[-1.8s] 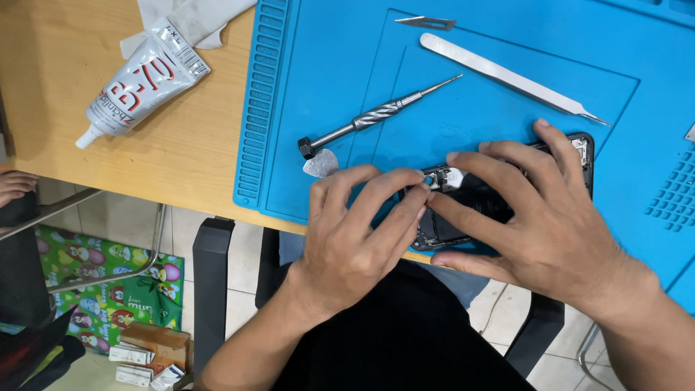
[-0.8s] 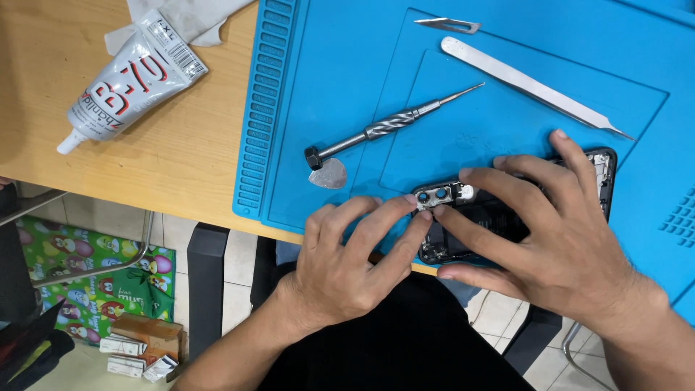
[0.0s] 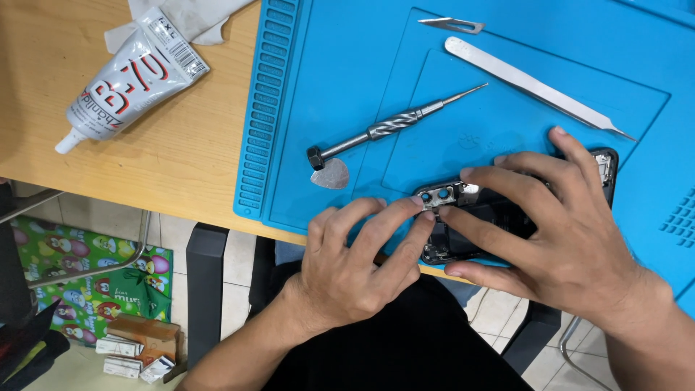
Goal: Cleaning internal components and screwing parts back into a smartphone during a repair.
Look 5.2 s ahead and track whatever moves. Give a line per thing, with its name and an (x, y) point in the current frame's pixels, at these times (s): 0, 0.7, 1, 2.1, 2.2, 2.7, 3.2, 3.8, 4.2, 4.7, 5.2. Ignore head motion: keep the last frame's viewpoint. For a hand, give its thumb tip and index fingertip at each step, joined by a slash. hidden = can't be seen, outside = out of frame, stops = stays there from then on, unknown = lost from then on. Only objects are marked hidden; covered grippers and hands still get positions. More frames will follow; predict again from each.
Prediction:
left hand: (415, 229)/(429, 218) (388, 218)/(415, 209) (410, 208)/(427, 204) (436, 197)/(447, 203) (441, 197)/(444, 213) (426, 207)/(427, 208) (427, 207)/(438, 216) (439, 214)/(444, 219) (435, 211)/(438, 213) stops
right hand: (446, 268)/(448, 213) (444, 260)/(451, 214) (446, 263)/(453, 214) (485, 213)/(480, 191) (484, 208)/(478, 189) (480, 203)/(476, 192) (476, 202)/(470, 191) (487, 204)/(473, 197) (483, 209)/(475, 197) stops

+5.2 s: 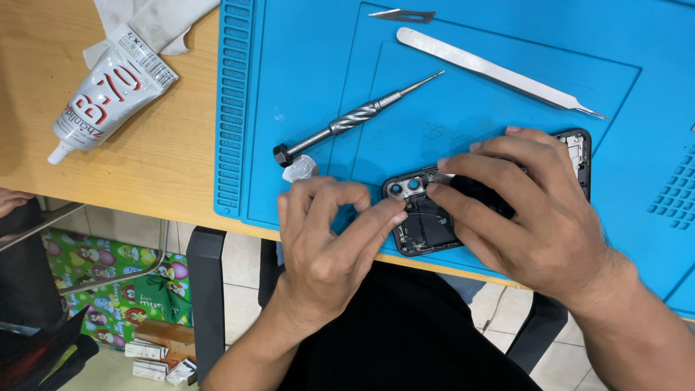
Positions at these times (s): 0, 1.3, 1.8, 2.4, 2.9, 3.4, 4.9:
opened black smartphone: (488, 193) (484, 193) (482, 194) (477, 197) (473, 197) (475, 200) (491, 204)
silver screwdriver with black cap: (357, 115) (357, 115) (357, 115) (357, 115) (357, 115) (357, 115) outside
left hand: (397, 201)/(399, 202) (382, 206)/(395, 203) (383, 218)/(392, 216) (384, 221)/(389, 214) (382, 242)/(391, 210) (405, 257)/(391, 209) (422, 265)/(413, 219)
right hand: (447, 197)/(437, 188) (429, 211)/(412, 202) (426, 214)/(416, 201) (432, 216)/(415, 200) (436, 236)/(416, 197) (437, 228)/(414, 195) unknown

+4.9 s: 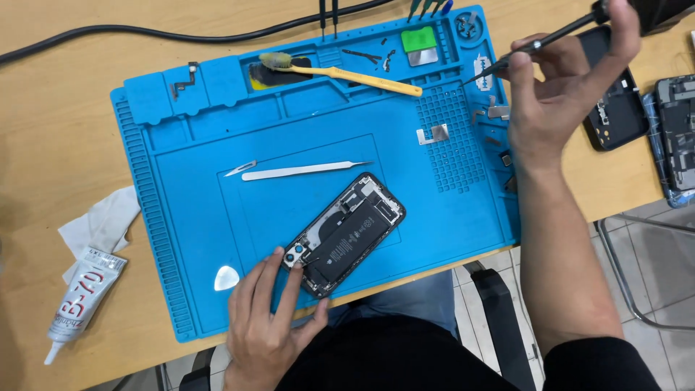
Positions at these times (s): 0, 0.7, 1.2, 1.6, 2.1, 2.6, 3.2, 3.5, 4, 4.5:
opened black smartphone: (344, 235) (343, 236) (342, 234) (344, 234) (343, 234) (317, 236) (308, 238) (308, 239) (303, 243) (304, 244)
silver screwdriver with black cap: (534, 46) (506, 52) (509, 50) (507, 53) (507, 54) (323, 236) (280, 258) (286, 258) (262, 280) (259, 281)
left hand: (327, 297)/(299, 269) (326, 297)/(299, 269) (325, 297)/(298, 268) (325, 295)/(298, 267) (324, 295)/(297, 267) (305, 297)/(284, 268) (299, 294)/(280, 268) stops
right hand: (523, 48)/(612, 11) (492, 55)/(560, 20) (499, 53)/(572, 18) (493, 57)/(563, 18) (499, 58)/(567, 21) (333, 235)/(340, 232) (298, 258)/(285, 259) (301, 259)/(298, 256) (285, 287)/(262, 293) (289, 289)/(262, 289)

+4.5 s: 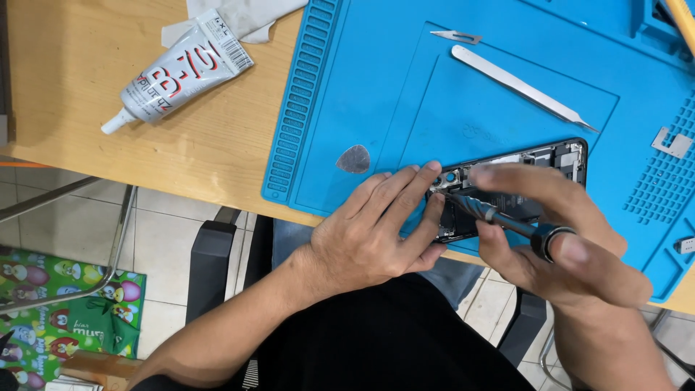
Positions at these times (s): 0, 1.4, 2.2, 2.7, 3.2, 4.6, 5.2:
opened black smartphone: (507, 190) (504, 191) (483, 206) (485, 195) (490, 200) (577, 341) (614, 330)
silver screwdriver with black cap: (498, 217) (618, 206) (458, 104) stops
left hand: (452, 243)/(437, 197) (456, 244)/(439, 199) (463, 264)/(455, 201) (460, 266)/(463, 200) (478, 282)/(491, 194) outside (542, 380)/(528, 296)
right hand: (480, 235)/(565, 246) (598, 207)/outside (471, 191)/(462, 126) (458, 255)/(449, 195) (473, 259)/(472, 201) outside/(633, 301) outside/(686, 316)

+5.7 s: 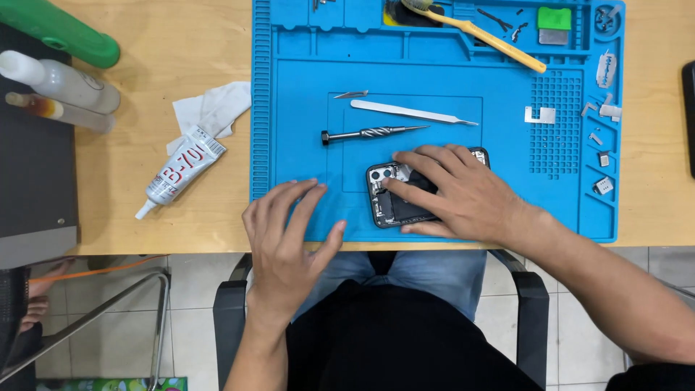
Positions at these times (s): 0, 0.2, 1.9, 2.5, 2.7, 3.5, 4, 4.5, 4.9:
silver screwdriver with green cap: hidden hidden hidden (682, 72) outside (433, 259) (450, 271) (457, 280) (459, 281)
left hand: (342, 217)/(326, 191) (348, 199)/(335, 173) (330, 189)/(314, 167) (329, 187)/(312, 166) (332, 188)/(318, 169) (382, 260)/(378, 241) (385, 281)/(384, 270) (387, 288)/(382, 282) (388, 289)/(388, 281)

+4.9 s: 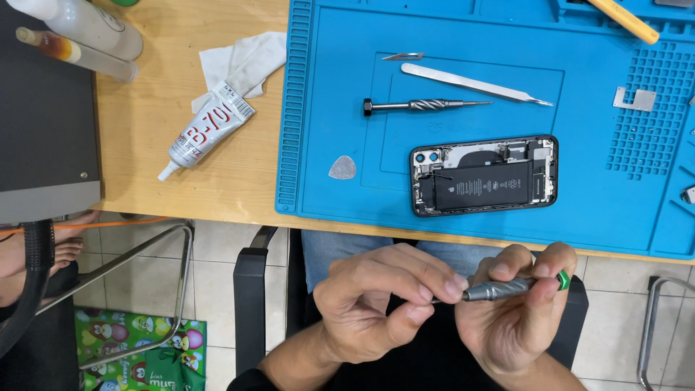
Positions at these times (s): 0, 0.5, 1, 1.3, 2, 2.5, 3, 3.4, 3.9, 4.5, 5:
opened black smartphone: (484, 176) (484, 176) (484, 176) (484, 176) (484, 176) (484, 176) (484, 176) (507, 178) (506, 177) (506, 176) (502, 172)
silver screwdriver with green cap: (500, 290) (504, 293) (503, 293) (504, 293) (504, 297) (537, 285) (569, 236) (601, 254) (504, 263) (480, 255) (475, 250)
left hand: (428, 306)/(428, 296) (425, 305)/(425, 290) (421, 303)/(424, 290) (421, 300)/(424, 288) (416, 294)/(425, 289) (411, 267)/(404, 212) (463, 235)/(445, 173) (466, 230)/(470, 169) (449, 201)/(475, 183) (446, 189)/(457, 194) (425, 196)/(430, 198)
right hand: (549, 282)/(537, 278) (553, 291)/(545, 288) (553, 290)/(544, 287) (555, 290)/(545, 287) (552, 297)/(548, 290) (579, 293)/(573, 285) (586, 259)/(613, 268) (607, 273)/(630, 286) (517, 285)/(538, 296) (488, 270)/(509, 284) (481, 266)/(502, 276)

